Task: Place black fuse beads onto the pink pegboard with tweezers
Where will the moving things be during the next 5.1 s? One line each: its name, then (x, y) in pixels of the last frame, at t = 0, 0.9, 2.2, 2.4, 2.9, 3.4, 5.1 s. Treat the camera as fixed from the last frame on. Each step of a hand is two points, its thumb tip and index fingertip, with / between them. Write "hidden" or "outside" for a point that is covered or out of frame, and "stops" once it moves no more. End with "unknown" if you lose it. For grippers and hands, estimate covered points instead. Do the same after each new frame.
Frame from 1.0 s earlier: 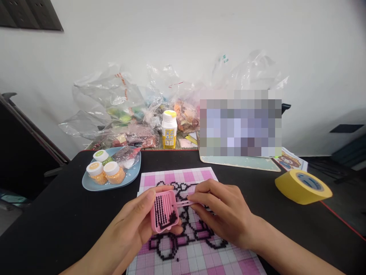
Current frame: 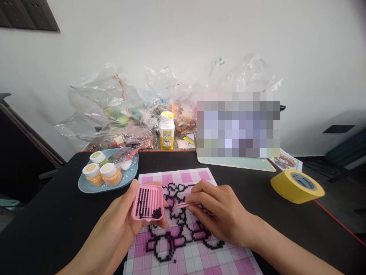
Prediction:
pink grooved bead tray: (149, 202) (145, 201) (147, 203) (147, 203) (148, 204) (163, 213) hidden
pink tweezers: (186, 205) (183, 209) (182, 213) (182, 212) (184, 205) (187, 206) (187, 201)
left hand: (147, 182)/(163, 202) (146, 181)/(157, 195) (147, 180)/(162, 190) (147, 181)/(162, 189) (146, 183)/(161, 199) (151, 192)/(168, 190) unknown
right hand: (192, 205)/(186, 203) (188, 208)/(184, 209) (188, 213)/(183, 212) (188, 211)/(183, 209) (193, 205)/(187, 202) (193, 204)/(187, 203) (196, 200)/(191, 200)

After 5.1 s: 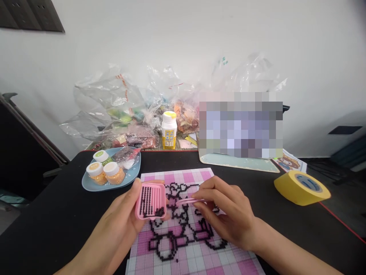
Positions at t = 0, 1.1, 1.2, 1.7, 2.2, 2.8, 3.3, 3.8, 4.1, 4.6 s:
pink grooved bead tray: hidden (143, 201) (142, 201) (145, 203) (146, 204) (149, 206) (142, 196) (160, 208) (163, 211) (165, 212)
pink tweezers: (190, 200) (185, 212) (185, 211) (184, 215) (185, 215) (185, 214) (189, 203) stops
right hand: (199, 199)/(194, 199) (190, 210)/(187, 212) (190, 211)/(186, 211) (190, 214)/(187, 215) (190, 212)/(188, 214) (191, 212)/(186, 212) (197, 203)/(192, 200) (197, 203)/(191, 200) stops

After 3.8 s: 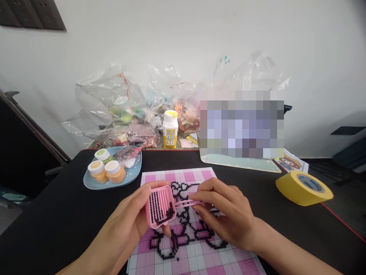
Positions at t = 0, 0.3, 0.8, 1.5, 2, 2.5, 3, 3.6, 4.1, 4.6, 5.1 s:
pink grooved bead tray: (161, 206) (164, 210) (167, 211) (166, 211) (148, 195) (150, 196) (151, 197) (148, 196) (149, 198) stops
pink tweezers: (188, 202) (189, 202) (189, 202) (190, 202) (190, 204) (189, 207) (187, 210) (186, 211) (184, 215) (184, 214) (186, 208)
left hand: (153, 185)/(170, 184) (155, 185)/(173, 187) (157, 188)/(172, 187) (157, 187)/(172, 187) (147, 175)/(157, 183) (147, 178)/(164, 187) (149, 178)/(163, 190) (144, 176)/(161, 183) (147, 177)/(163, 184) (148, 177)/(163, 186) (149, 180)/(166, 190)
right hand: (198, 202)/(192, 198) (197, 202)/(192, 200) (195, 202)/(190, 199) (196, 202)/(192, 200) (196, 204)/(192, 203) (193, 207)/(190, 206) (192, 210)/(189, 209) (191, 211)/(188, 211) (190, 214)/(186, 214) (189, 214)/(185, 212) (195, 207)/(188, 204)

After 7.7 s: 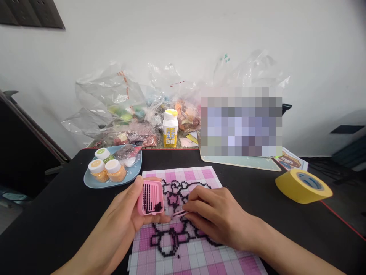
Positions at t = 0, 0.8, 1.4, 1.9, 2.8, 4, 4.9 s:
pink grooved bead tray: (151, 197) (154, 201) (161, 206) (162, 207) (149, 199) (146, 194) (142, 194)
pink tweezers: (183, 213) (184, 205) (186, 204) (185, 203) (184, 207) stops
left hand: (149, 175)/(165, 190) (152, 180)/(169, 183) (154, 183)/(173, 184) (153, 184)/(170, 185) (152, 176)/(164, 192) (144, 172)/(156, 188) (141, 172)/(157, 186)
right hand: (189, 212)/(184, 211) (196, 204)/(187, 201) (197, 203)/(190, 201) (197, 203)/(191, 201) (192, 206)/(186, 206) (191, 207)/(186, 207) (189, 207)/(184, 207)

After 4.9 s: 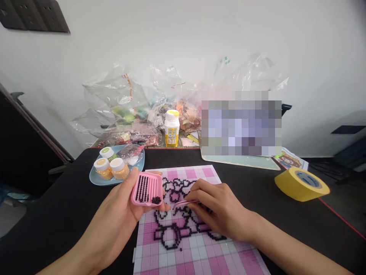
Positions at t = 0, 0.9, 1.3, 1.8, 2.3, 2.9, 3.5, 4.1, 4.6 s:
pink grooved bead tray: (148, 189) (147, 189) (146, 191) (146, 195) (146, 196) (145, 195) (144, 195) (144, 195) (146, 197)
left hand: (145, 169)/(161, 181) (146, 169)/(167, 185) (150, 171)/(166, 185) (148, 173)/(167, 184) (150, 174)/(166, 190) (145, 171)/(167, 187) (143, 170)/(164, 186) (143, 171)/(165, 185) (144, 174)/(166, 187)
right hand: (191, 202)/(187, 203) (191, 198)/(189, 199) (194, 200)/(191, 203) (194, 200)/(191, 203) (193, 204)/(190, 206) (190, 207)/(187, 210) (189, 205)/(185, 207) stops

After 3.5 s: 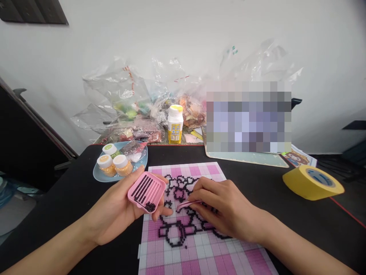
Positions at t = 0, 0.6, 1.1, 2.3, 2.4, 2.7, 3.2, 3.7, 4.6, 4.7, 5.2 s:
pink grooved bead tray: (147, 192) (148, 193) (150, 194) (150, 194) (149, 193) (145, 191) (147, 191) (162, 194) stops
pink tweezers: (189, 203) (188, 205) (188, 204) (225, 146) (228, 145) (229, 144) (229, 143) (187, 192) (183, 194) stops
left hand: (146, 167)/(168, 184) (146, 168)/(169, 183) (147, 171)/(170, 185) (148, 172)/(168, 185) (146, 171)/(167, 181) (143, 168)/(167, 180) (143, 167)/(167, 178) (155, 176)/(174, 174) stops
right hand: (194, 202)/(189, 204) (194, 203)/(190, 206) (193, 204)/(188, 204) (222, 149)/(223, 152) (224, 147)/(226, 151) (226, 147)/(228, 151) (224, 146)/(225, 147) (190, 193)/(186, 191) stops

